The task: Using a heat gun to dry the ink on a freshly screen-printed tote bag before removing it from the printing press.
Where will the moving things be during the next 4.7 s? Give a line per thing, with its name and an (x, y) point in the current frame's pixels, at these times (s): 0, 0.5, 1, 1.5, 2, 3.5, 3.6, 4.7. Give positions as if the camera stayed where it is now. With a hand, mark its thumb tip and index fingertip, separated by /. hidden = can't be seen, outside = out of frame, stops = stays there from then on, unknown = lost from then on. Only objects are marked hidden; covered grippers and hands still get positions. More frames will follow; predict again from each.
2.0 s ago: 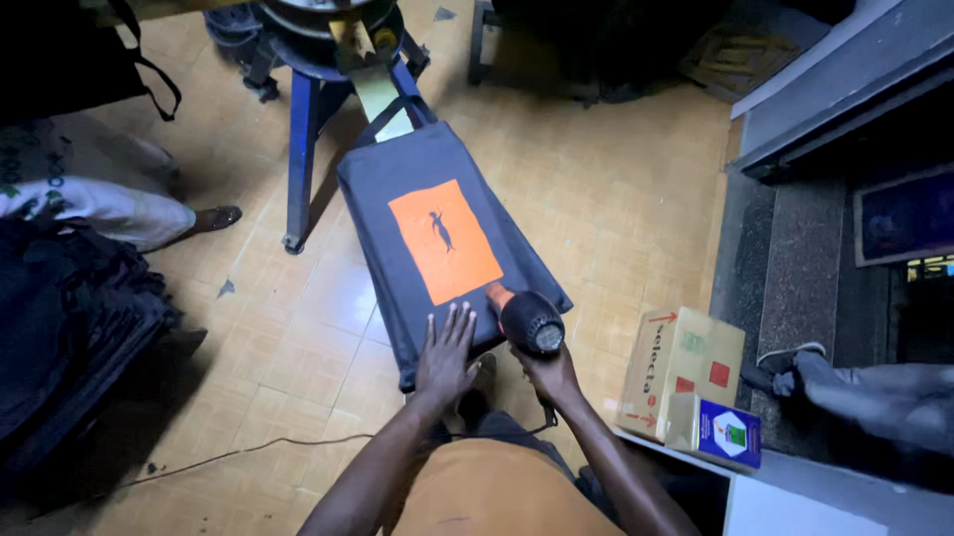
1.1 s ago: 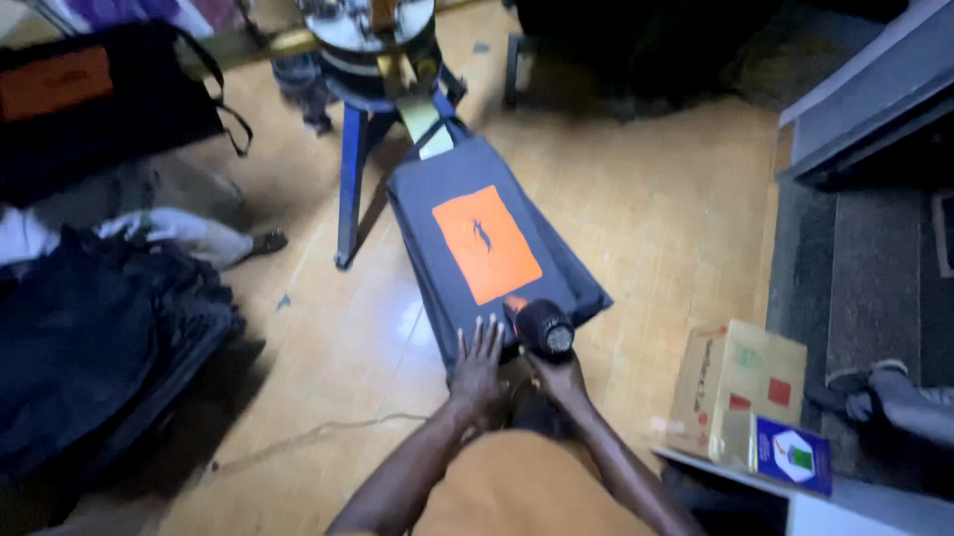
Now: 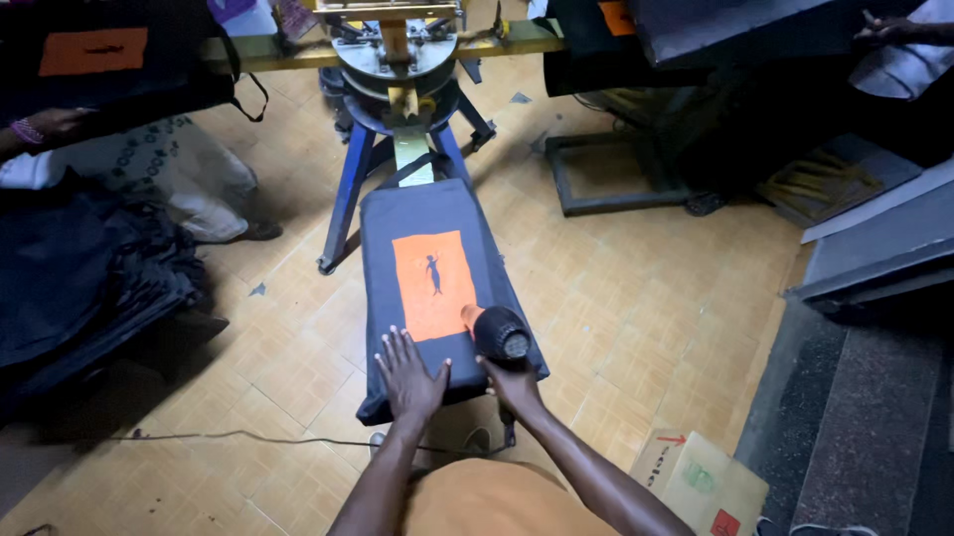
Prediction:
black hair dryer (heat gun): (499, 333) (504, 352) (486, 340) (475, 356) (488, 349) (495, 358) (501, 347) (472, 330)
left hand: (450, 363)/(405, 332) (451, 364)/(406, 335) (456, 379)/(422, 340) (445, 400)/(421, 350) (445, 398)/(417, 348) (460, 378)/(429, 346) (445, 369)/(417, 339) (426, 375)/(378, 318)
right hand: (476, 364)/(486, 367) (479, 377)/(491, 387) (461, 360)/(470, 372) (445, 374)/(455, 375) (459, 362)/(463, 375) (478, 393)/(491, 394) (479, 377)/(490, 381) (443, 345)/(453, 365)

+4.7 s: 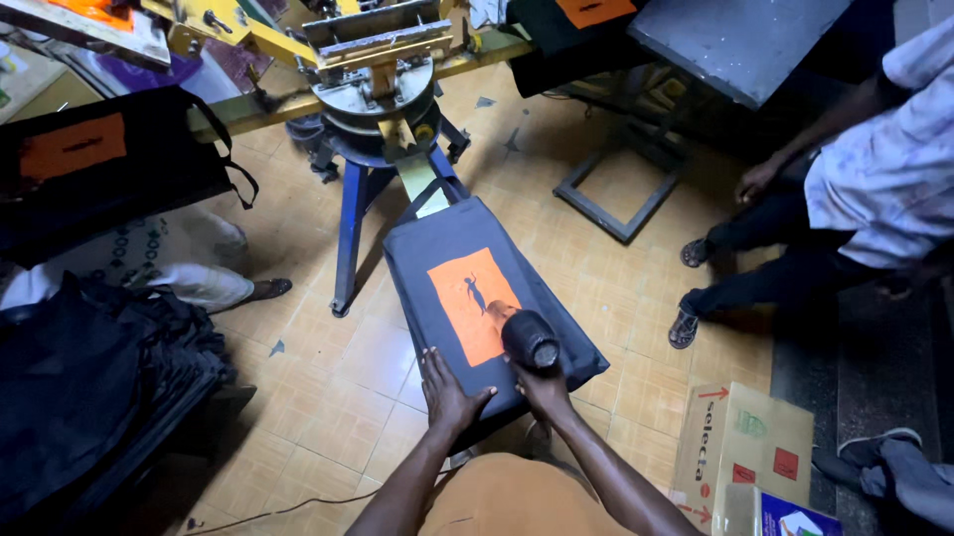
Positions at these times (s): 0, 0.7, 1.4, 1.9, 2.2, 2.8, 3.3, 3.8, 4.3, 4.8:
black hair dryer (heat gun): (528, 338) (527, 349) (538, 363) (553, 365) (562, 368) (552, 369) (552, 371) (547, 344) (556, 346) (572, 351)
left hand: (497, 392)/(434, 348) (484, 388)/(432, 352) (485, 388)/(431, 353) (527, 387)/(508, 349) (526, 391)/(505, 355) (521, 395)/(501, 357) (515, 395)/(491, 352) (505, 383)/(475, 342) (504, 352)/(471, 311) (513, 316)/(484, 279)
right hand: (504, 359)/(518, 376) (502, 371)/(514, 377) (513, 384)/(528, 389) (526, 399)/(533, 389) (536, 392)/(549, 396) (528, 394)/(540, 398) (524, 393)/(534, 408) (514, 366)/(523, 379) (522, 368)/(531, 381) (542, 373)/(549, 388)

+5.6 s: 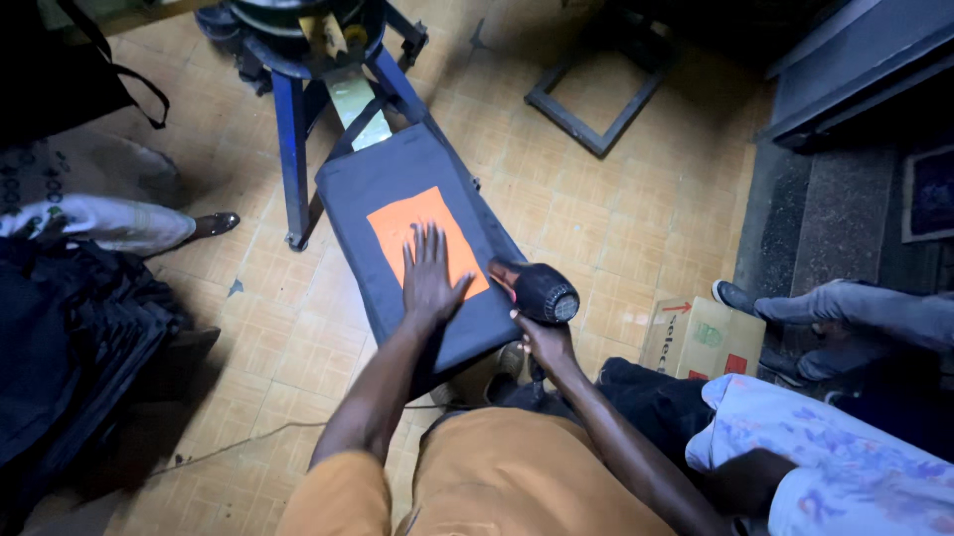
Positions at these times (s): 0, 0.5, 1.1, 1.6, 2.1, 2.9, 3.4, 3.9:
black hair dryer (heat gun): (541, 292) (487, 300) (496, 296) (496, 288) (511, 282) (512, 304) (496, 334) (506, 344)
dark tote bag with orange print: (428, 247) (428, 247) (428, 247) (428, 247) (428, 247) (410, 260) (277, 292) (120, 276)
dark tote bag with orange print: outside outside outside outside outside outside outside (634, 87)
rotary screen-printing press carousel: (301, 12) (301, 12) (301, 12) (301, 12) (301, 12) outside outside outside
left hand: (476, 272)/(441, 229) (462, 341)/(456, 304) (472, 341)/(454, 308) (472, 335)/(447, 301) (464, 336)/(428, 302) (434, 338)/(397, 314) (287, 352)/(221, 358) (417, 334)/(371, 319)
right hand: (510, 315)/(521, 319) (470, 325)/(486, 296) (481, 321)/(497, 284) (476, 313)/(487, 301) (494, 308)/(503, 298) (501, 335)/(507, 331) (470, 355)/(470, 345) (480, 368)/(484, 371)

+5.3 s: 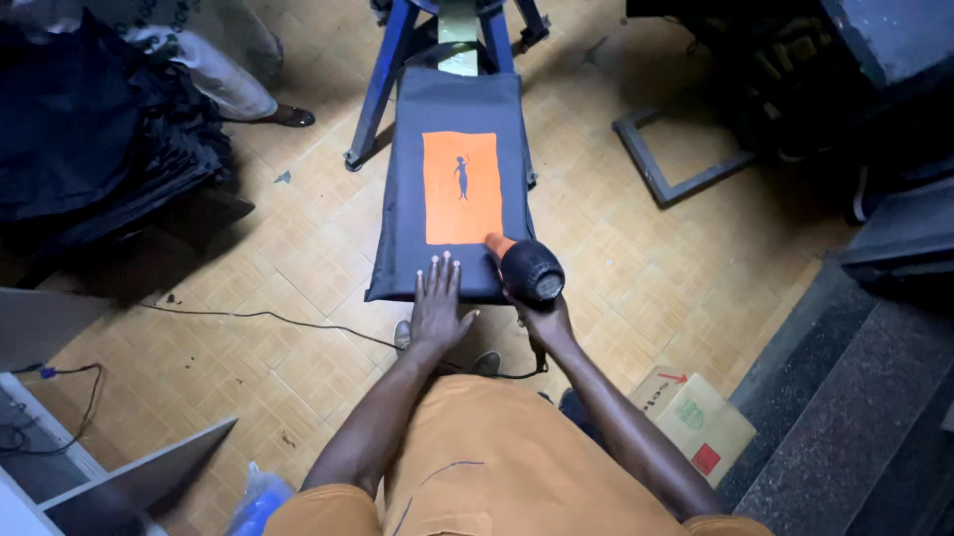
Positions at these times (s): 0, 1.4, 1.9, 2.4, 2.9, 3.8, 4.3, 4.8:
black hair dryer (heat gun): (528, 271) (401, 215) (399, 202) (387, 203) (412, 193) (492, 235) (494, 233) (515, 230)
dark tote bag with orange print: (462, 188) (442, 164) stops
left hand: (477, 315)/(457, 265) (415, 257)/(411, 258) (432, 246)/(440, 245) (426, 245)/(433, 245) (432, 226)/(426, 215) (450, 229)/(435, 176) (462, 197)/(442, 152) (468, 302)/(483, 253)
right hand: (507, 302)/(524, 301) (443, 235)/(467, 196) (432, 200)/(442, 151) (419, 257)/(413, 213) (449, 216)/(432, 215) (456, 253)/(457, 259) (462, 243)/(458, 257) (477, 240)/(468, 261)

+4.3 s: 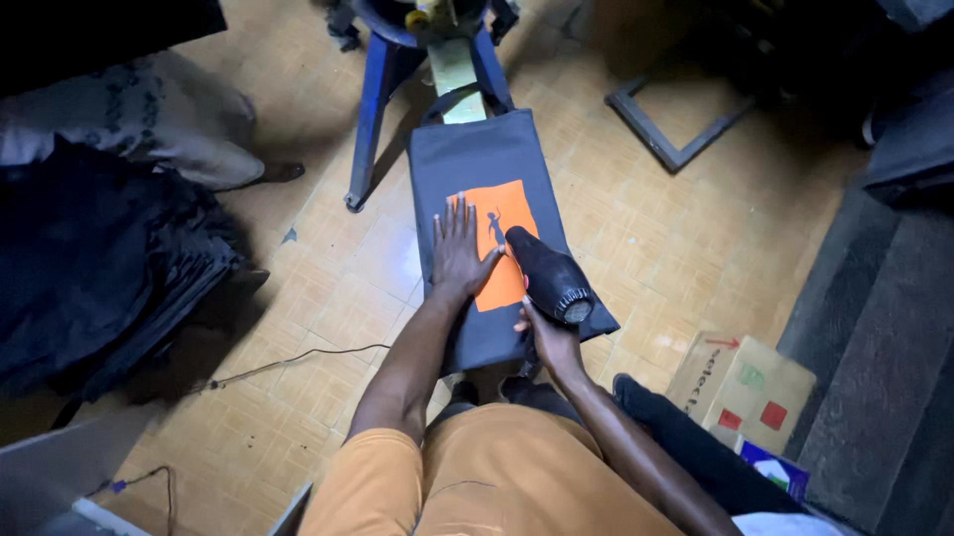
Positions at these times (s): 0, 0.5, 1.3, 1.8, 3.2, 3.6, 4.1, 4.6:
black hair dryer (heat gun): (553, 283) (573, 274) (565, 288) (558, 305) (547, 291) (539, 292) (543, 276) (536, 297)
left hand: (506, 249)/(473, 206) (541, 356)/(541, 300) (493, 318)/(446, 288) (500, 329)/(496, 311) (508, 352)/(493, 346) stops
right hand: (524, 302)/(520, 313) (537, 294)/(531, 315) (541, 319)/(545, 326) (529, 324)/(551, 323) (529, 303)/(522, 302) (515, 318)/(532, 311) (516, 304)/(527, 305) (520, 332)/(535, 292)

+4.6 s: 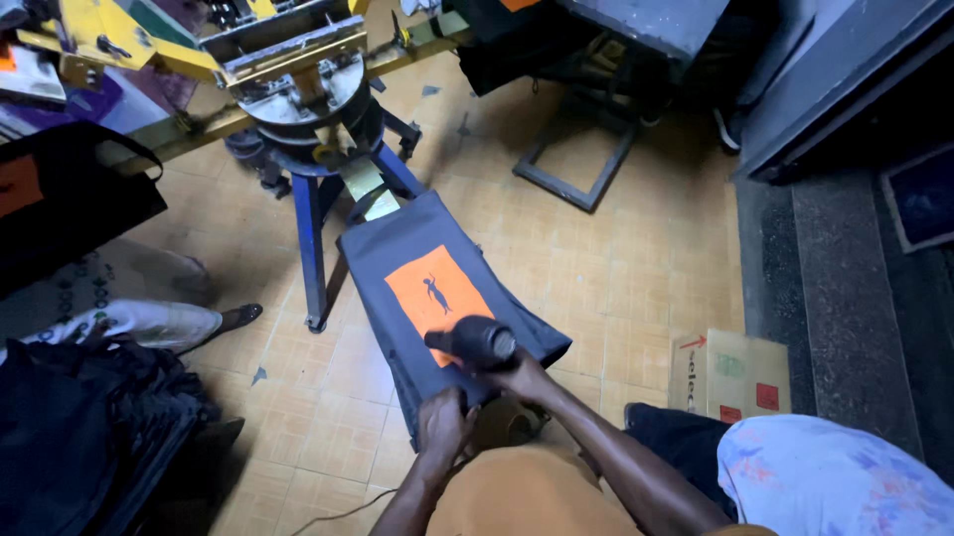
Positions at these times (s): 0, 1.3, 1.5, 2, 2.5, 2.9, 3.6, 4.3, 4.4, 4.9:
black hair dryer (heat gun): (479, 342) (512, 332) (499, 316) (449, 280) (506, 345) (535, 375) (522, 353) (513, 338) (514, 338) (523, 334)
left hand: (477, 406)/(461, 404) (477, 397)/(453, 389) (474, 397)/(414, 372) (472, 398)/(412, 375) (468, 403)/(414, 374) (465, 408)/(413, 378) (451, 416)/(413, 390) (458, 387)/(408, 392) stops
right hand: (472, 377)/(478, 339) (507, 355)/(517, 340) (483, 351)/(495, 351) (436, 312)/(446, 308) (477, 374)/(502, 352) (507, 401)/(515, 410) (498, 382)/(506, 381) (502, 372)/(510, 368) (503, 374)/(511, 373) (509, 365)/(520, 374)

